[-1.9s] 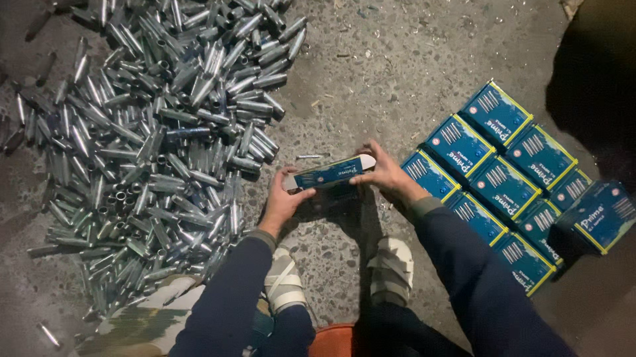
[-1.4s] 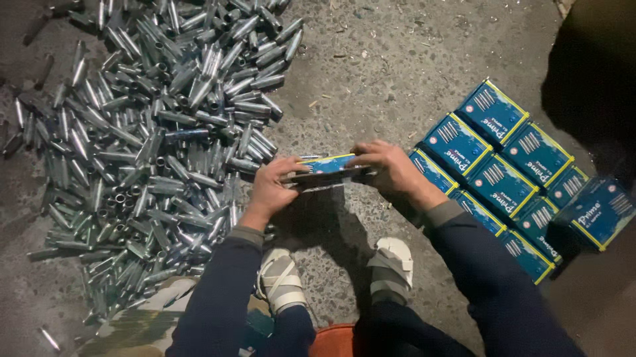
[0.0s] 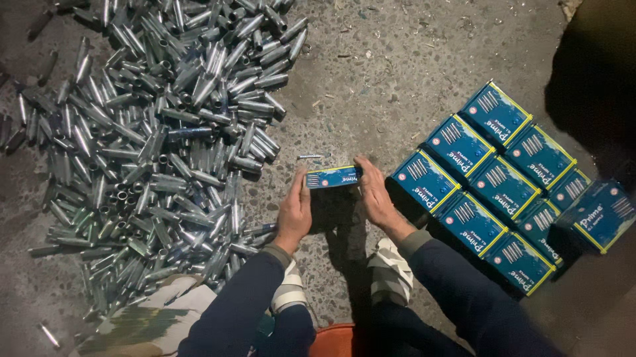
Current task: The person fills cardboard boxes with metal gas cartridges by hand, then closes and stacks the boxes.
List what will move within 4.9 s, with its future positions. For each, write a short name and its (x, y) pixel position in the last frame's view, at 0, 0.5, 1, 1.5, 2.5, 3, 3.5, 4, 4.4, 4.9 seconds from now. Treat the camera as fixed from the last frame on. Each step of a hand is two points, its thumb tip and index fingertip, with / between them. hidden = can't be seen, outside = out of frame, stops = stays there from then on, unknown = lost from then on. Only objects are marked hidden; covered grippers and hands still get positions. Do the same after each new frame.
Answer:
blue Prime cardboard box: (332, 182) (332, 185) (332, 183) (341, 180) (460, 196) (573, 258) (575, 264) (567, 276) stops
left hand: (308, 187)/(305, 168) (305, 175)/(300, 159) (309, 167)/(304, 161) (320, 194)/(316, 150) (343, 179)/(336, 159) (325, 180)/(321, 160) (320, 182)/(313, 164) (270, 200)/(263, 190) (124, 316)/(47, 319) outside
right hand: (363, 178)/(355, 159) (362, 168)/(359, 148) (354, 160)/(356, 164) (321, 187)/(301, 126) (422, 226)/(463, 178) (540, 249)/(591, 280) (546, 248)/(594, 276) (447, 188)/(467, 171) (327, 191)/(329, 164) (316, 225)/(312, 200)

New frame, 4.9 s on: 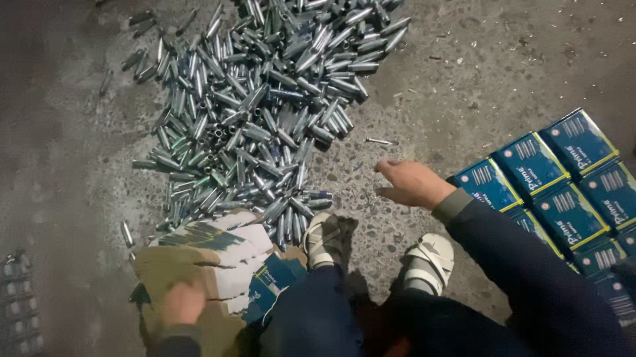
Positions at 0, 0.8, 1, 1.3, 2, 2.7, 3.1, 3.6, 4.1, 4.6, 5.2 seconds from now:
blue Prime cardboard box with brown interior: (204, 293) (443, 85) (406, 115) (397, 138) (367, 122) (351, 130) (392, 142) (386, 161) (403, 152) (402, 161) (390, 157)
left hand: (202, 273)/(196, 303) (354, 104)/(316, 105) (427, 149)/(407, 118) (393, 135)/(392, 153) (370, 126)/(368, 113) (366, 167)/(359, 156) (399, 157)/(405, 135) (385, 158)/(392, 136) (391, 147)/(392, 98) (393, 186)/(384, 128) (377, 157)/(366, 150)
right hand: (379, 192)/(380, 171) (464, 101)/(459, 113) (426, 130)/(419, 145) (444, 116)/(434, 108) (413, 142)/(406, 157) (424, 139)/(426, 141) (396, 152)/(398, 158) (391, 165)/(397, 170) (404, 169)/(408, 168) (425, 157)/(424, 164) (432, 154)/(445, 139)

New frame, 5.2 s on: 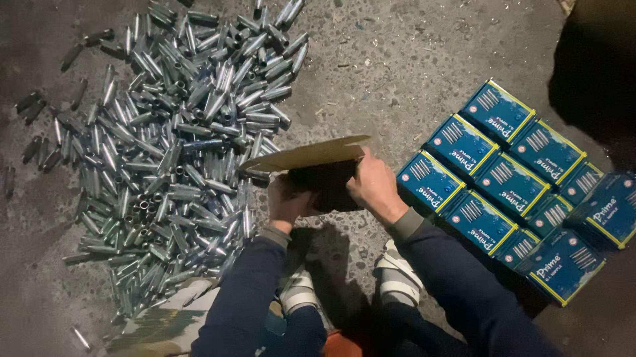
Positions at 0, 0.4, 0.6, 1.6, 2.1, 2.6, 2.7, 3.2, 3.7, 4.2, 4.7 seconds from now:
blue Prime cardboard box with brown interior: (323, 185) (329, 185) (336, 186) (342, 187) (346, 182) stops
left hand: (310, 190)/(299, 184) (311, 187)/(300, 195) (328, 217)/(297, 161) (336, 220)/(283, 152) (326, 229)/(290, 163) (270, 204)/(264, 198) (269, 204)/(262, 198) (253, 207)/(223, 197) (242, 197)/(229, 195) (246, 182)/(242, 190) (242, 183)/(240, 188)
right hand: (355, 179)/(365, 157) (355, 177)/(363, 153) (352, 168)/(363, 164) (334, 223)/(334, 148) (349, 168)/(343, 148) (348, 173)/(340, 151) (349, 175)/(339, 152) (301, 163)/(305, 148) (255, 182)/(245, 138) (260, 164)/(269, 150) (263, 155)/(261, 134)

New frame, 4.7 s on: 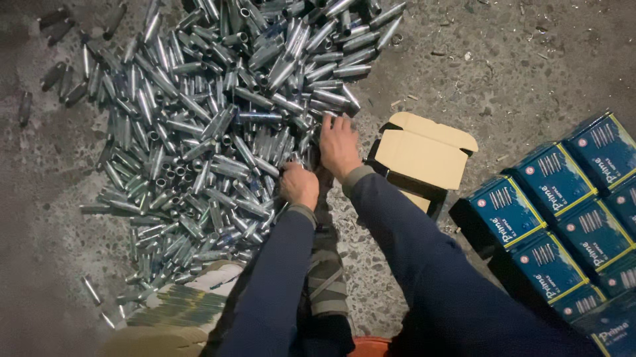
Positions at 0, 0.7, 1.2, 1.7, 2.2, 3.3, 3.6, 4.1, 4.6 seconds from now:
handful of metal cartridges: (295, 164) (291, 161) (229, 158) (381, 184) (383, 188) (381, 187) (383, 187) (385, 191) (400, 191)
handful of metal cartridges: (330, 127) (330, 136) (420, 115) (416, 195) (409, 195) (415, 194) (411, 193) (410, 198) hidden
left hand: (297, 168)/(292, 172) (309, 172)/(291, 174) (247, 162)/(239, 169) (388, 203)/(374, 203) (393, 210)/(378, 208) (392, 210)/(383, 207) (391, 210)/(384, 210) (402, 210)/(389, 211) (422, 206)/(410, 203)
right hand: (325, 140)/(329, 116) (340, 150)/(343, 136) (416, 143)/(413, 112) (402, 197)/(408, 190) (407, 199)/(411, 193) (419, 188)/(424, 186) (412, 192)/(418, 184) (427, 199)/(431, 188) (412, 205)/(418, 187)

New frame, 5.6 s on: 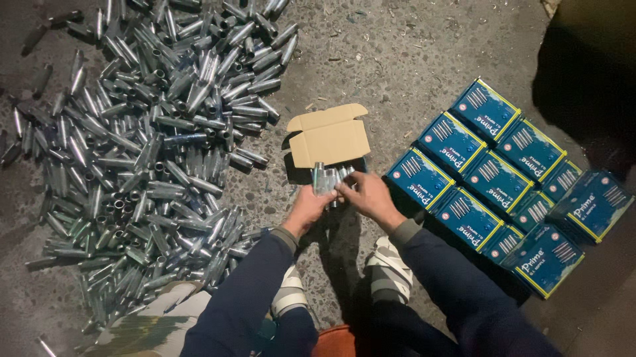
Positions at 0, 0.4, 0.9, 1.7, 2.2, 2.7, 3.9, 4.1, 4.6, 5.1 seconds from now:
handful of metal cartridges: (326, 179) (328, 180) (326, 186) (322, 185) (315, 186) (316, 186) (316, 185) (316, 186) (315, 193) (315, 193)
left hand: (337, 194)/(330, 198) (334, 193)/(328, 195) (332, 201)/(328, 199) (337, 196)/(336, 196) (328, 196)/(326, 197) (322, 201)/(321, 208) (312, 201)/(305, 190) (317, 201)/(306, 190) (248, 175)/(239, 170) (220, 159)/(196, 152)
right hand: (338, 184)/(348, 183) (351, 182)/(360, 175) (358, 185)/(361, 179) (353, 182)/(363, 182) (361, 188)/(368, 187) (313, 186)/(318, 184) (316, 191)/(321, 185) (323, 192)/(326, 187) (325, 184)/(334, 182) (327, 188)/(339, 178)

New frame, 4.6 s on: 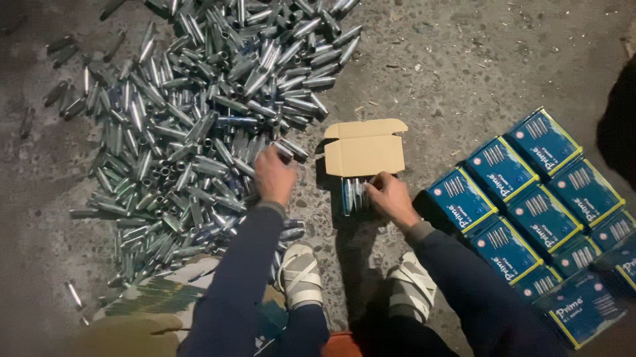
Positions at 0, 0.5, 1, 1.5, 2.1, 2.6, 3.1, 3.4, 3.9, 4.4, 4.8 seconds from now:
handful of metal cartridges: hidden (254, 151) (267, 157) (348, 185) (338, 194) (346, 194) (360, 195) stops
small bunch of metal cartridges: hidden hidden hidden hidden hidden hidden hidden (261, 151) (367, 190) (370, 191) (386, 191)
left hand: (291, 165)/(283, 158) (266, 145)/(245, 135) (273, 161)/(262, 151) (358, 177)/(355, 175) (352, 193)/(346, 189) (358, 196)/(352, 192) (301, 168)/(288, 162) (271, 166)/(266, 164) (376, 205)/(367, 196) (371, 190)/(366, 181) (356, 178)/(350, 173)
right hand: (364, 187)/(374, 187) (367, 192)/(378, 184) (371, 190)/(373, 193) (359, 188)/(359, 169) (368, 190)/(377, 180) (366, 197)/(368, 192) (384, 190)/(391, 189) (381, 195)/(388, 188) (376, 192)/(379, 187) (385, 195)/(391, 192) (391, 199)/(400, 201)

